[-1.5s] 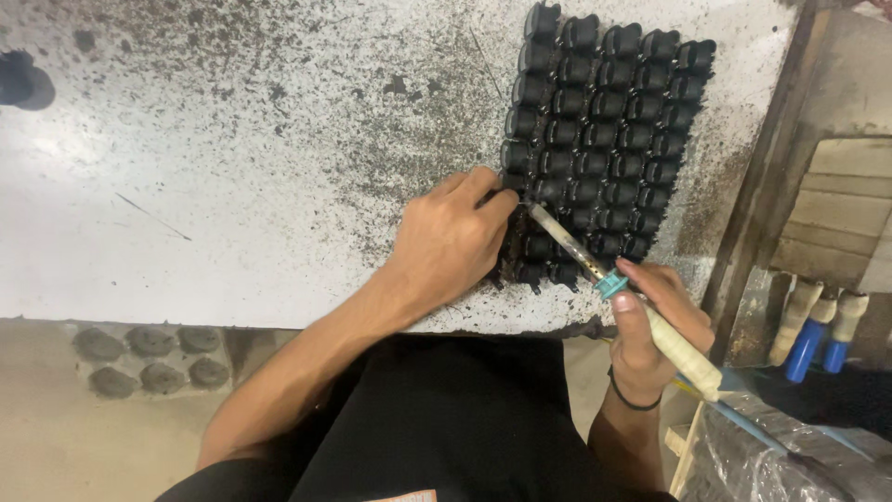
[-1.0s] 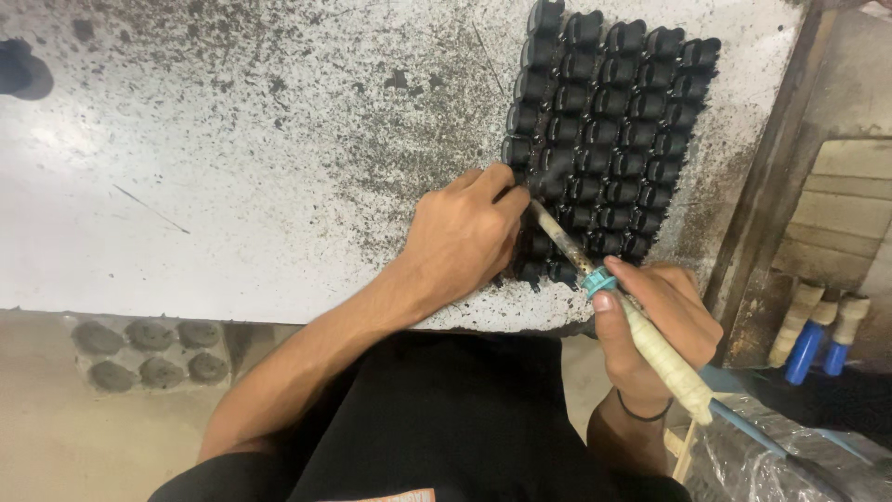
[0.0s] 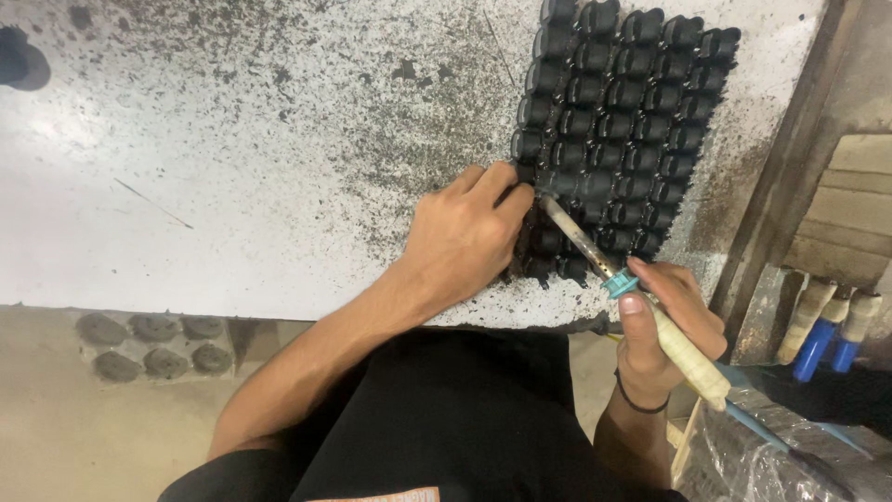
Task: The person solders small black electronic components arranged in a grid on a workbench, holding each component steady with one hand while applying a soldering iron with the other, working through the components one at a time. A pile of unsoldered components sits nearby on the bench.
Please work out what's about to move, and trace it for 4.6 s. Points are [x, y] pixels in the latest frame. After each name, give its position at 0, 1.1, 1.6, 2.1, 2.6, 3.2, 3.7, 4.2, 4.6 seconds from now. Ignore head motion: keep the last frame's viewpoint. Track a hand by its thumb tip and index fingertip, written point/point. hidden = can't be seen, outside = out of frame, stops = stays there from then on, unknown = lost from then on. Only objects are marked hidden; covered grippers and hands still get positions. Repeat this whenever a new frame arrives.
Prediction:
cream-handled soldering iron with teal collar: [631, 294] [765, 354] [794, 307] stops
blue-handled soldering iron: [832, 314] [832, 314] [832, 314] [838, 315] [696, 376] [599, 301] [624, 364] [633, 351] [629, 347]
thin solder wire: [534, 194] [539, 190] [544, 215] [536, 215] [695, 451] [674, 413] [518, 244] [522, 217] [522, 209]
left hand: [516, 212]/[522, 199] [517, 201]/[527, 193] [538, 218]/[539, 217] [529, 222]/[528, 216] [680, 445]/[691, 444] [658, 407]/[673, 407] [489, 258]/[513, 235] [490, 242]/[512, 208] [506, 244]/[514, 218]
right hand: [624, 295]/[639, 260] [818, 382]/[812, 345] [810, 365]/[800, 338] [887, 354]/outside [751, 449]/[794, 448] [693, 445]/[708, 332] [638, 381]/[651, 350] [637, 349]/[660, 325] [619, 334]/[641, 315]

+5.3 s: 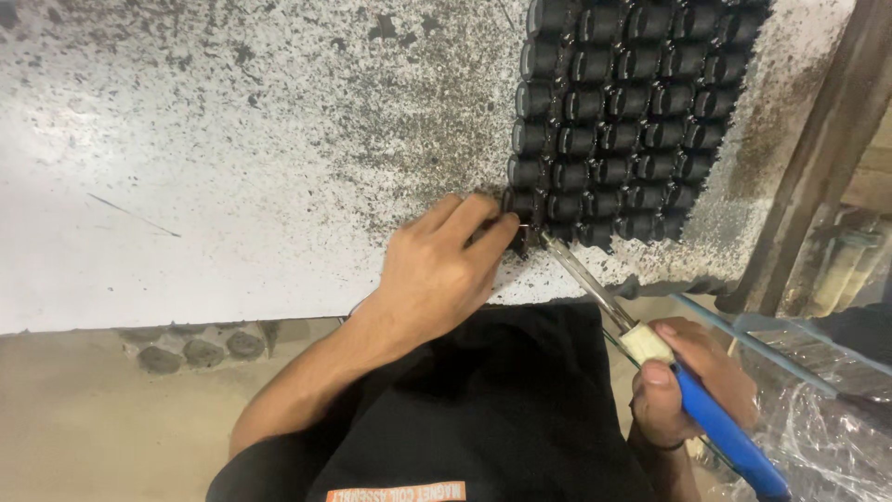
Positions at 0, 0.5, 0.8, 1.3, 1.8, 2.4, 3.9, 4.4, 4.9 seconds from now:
blue-handled soldering iron: [652, 351] [637, 350] [643, 347] [658, 370] [628, 380] [623, 384] [653, 326] [655, 336] [651, 339]
thin solder wire: [521, 226] [531, 218] [530, 221] [503, 231] [514, 260] [523, 255] [538, 241] stops
left hand: [496, 244]/[514, 217] [514, 243]/[520, 226] [501, 245]/[517, 223] [479, 270]/[496, 244] [487, 274]/[505, 255] [497, 272]/[513, 254] [505, 272]/[533, 233] [511, 262]/[534, 234] [503, 264]/[531, 235]
right hand: [657, 366]/[672, 332] [634, 356]/[658, 331] [635, 349]/[662, 323] [675, 379]/[692, 344] [627, 385]/[646, 356] [611, 385]/[637, 361] [645, 336]/[635, 300] [643, 341]/[643, 304] [645, 345]/[646, 308]

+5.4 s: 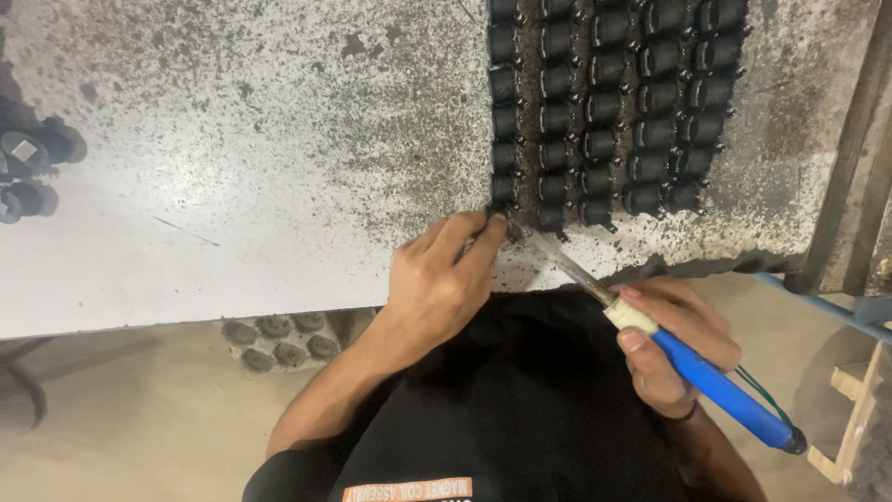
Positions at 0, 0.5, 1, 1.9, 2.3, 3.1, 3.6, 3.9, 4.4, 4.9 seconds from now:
blue-handled soldering iron: [637, 322] [660, 296] [641, 288] [651, 280] [651, 283] [627, 301] [653, 258] [643, 256] [659, 238] [647, 249]
thin solder wire: [507, 220] [520, 212] [514, 189] [513, 186] [507, 184] [510, 184] [509, 153] stops
left hand: [480, 244]/[495, 218] [484, 237]/[501, 208] [499, 209]/[508, 182] [490, 209]/[504, 186] [490, 203]/[502, 185] [492, 205]/[498, 186] [468, 183]/[501, 129] [487, 180]/[497, 159] [495, 186]/[500, 157] [480, 179]/[496, 153]
right hand: [626, 333]/[630, 287] [668, 306]/[664, 266] [641, 295]/[640, 261] [651, 293]/[649, 255] [644, 299]/[655, 279] [619, 309]/[628, 266] [654, 269]/[656, 229] [645, 265]/[648, 226] [669, 241]/[649, 215] [660, 256]/[654, 218]

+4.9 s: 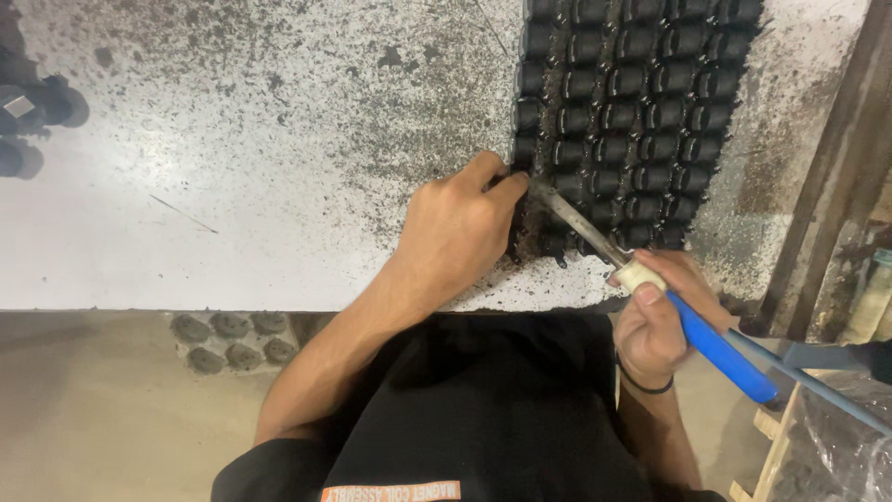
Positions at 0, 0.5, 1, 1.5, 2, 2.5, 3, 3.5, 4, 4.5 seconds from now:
blue-handled soldering iron: [645, 282] [654, 280] [676, 263] [655, 254] [663, 241] [675, 243] [662, 247] [703, 231] [667, 214] [675, 198]
thin solder wire: [530, 180] [529, 175] [593, 207] [536, 149] [541, 149] [537, 145] [536, 146] [598, 149] [542, 111] [547, 113]
left hand: [503, 200]/[521, 177] [513, 194]/[515, 187] [531, 222]/[540, 188] [503, 169]/[524, 147] [517, 171]/[522, 158] [509, 164]/[524, 150] [505, 162]/[520, 149] [529, 197]/[562, 166] [502, 140]/[528, 113] [517, 143]/[524, 125]
right hand: [658, 289]/[653, 254] [653, 293]/[652, 256] [690, 275]/[685, 234] [658, 262]/[656, 227] [673, 243]/[660, 214] [679, 249]/[664, 222] [669, 254]/[657, 224] [724, 239]/[717, 203] [672, 220]/[668, 186] [695, 195]/[677, 170]

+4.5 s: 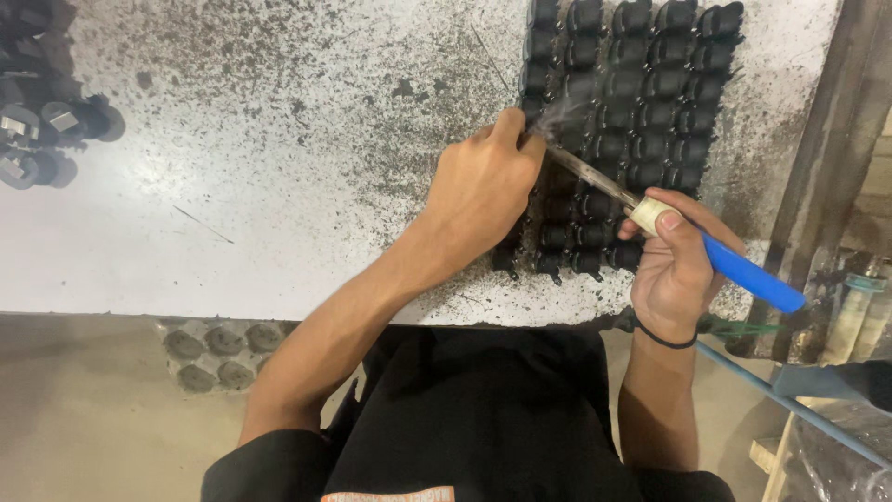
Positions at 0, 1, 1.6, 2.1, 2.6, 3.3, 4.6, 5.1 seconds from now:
blue-handled soldering iron: [659, 219] [664, 223] [672, 196] [663, 195] [663, 190] [662, 195] [665, 164] [669, 161]
thin solder wire: [544, 141] [540, 139] [544, 119] [547, 103] [552, 114] [550, 104] [554, 75] [556, 76]
left hand: [517, 167]/[523, 152] [518, 157]/[527, 144] [556, 72]/[593, 41] [519, 111]/[529, 105] [515, 130]/[525, 113] [523, 120]/[529, 109] [530, 81]/[533, 73] [526, 91]/[531, 83]
right hand: [676, 216]/[660, 194] [672, 224]/[658, 198] [681, 197]/[668, 170] [671, 195]/[659, 167] [678, 185]/[661, 163] [671, 194]/[656, 168] [667, 165]/[670, 138] [675, 158]/[667, 135]

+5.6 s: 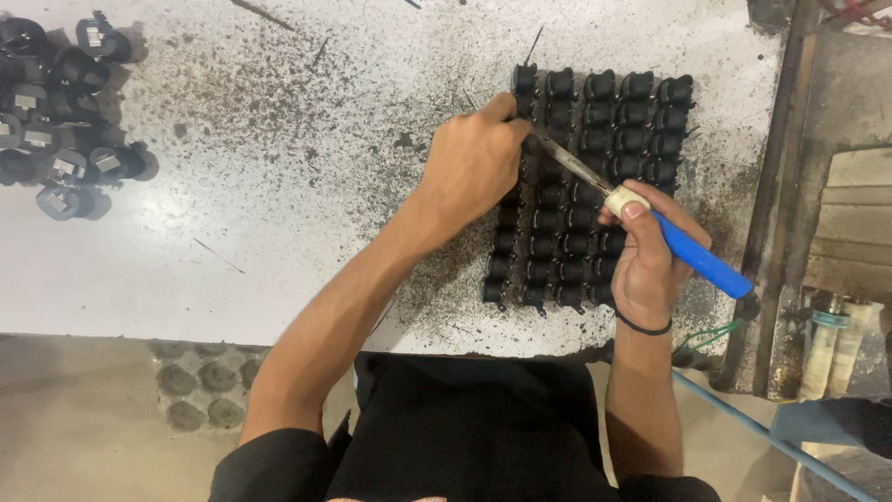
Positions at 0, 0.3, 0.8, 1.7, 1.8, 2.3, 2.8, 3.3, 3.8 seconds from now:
blue-handled soldering iron: [631, 206] [635, 205] [643, 185] [639, 177] [640, 177] [637, 178] [686, 135] [651, 137] [652, 134]
thin solder wire: [530, 128] [536, 129] [538, 95] [539, 104] [538, 100] [535, 99] outside [542, 69] [544, 71]
left hand: [504, 134]/[519, 130] [511, 136]/[521, 122] [511, 90]/[537, 73] [516, 112]/[519, 109] [522, 110]/[518, 112] [522, 98]/[528, 95] outside [521, 73]/[536, 63] [517, 81]/[523, 81]
right hand: [637, 204]/[633, 184] [645, 205]/[641, 185] [644, 183]/[643, 161] [644, 173]/[638, 156] [647, 172]/[640, 155] [641, 176]/[638, 156] [690, 128]/[684, 110] [650, 136]/[652, 111] [654, 131]/[649, 112]

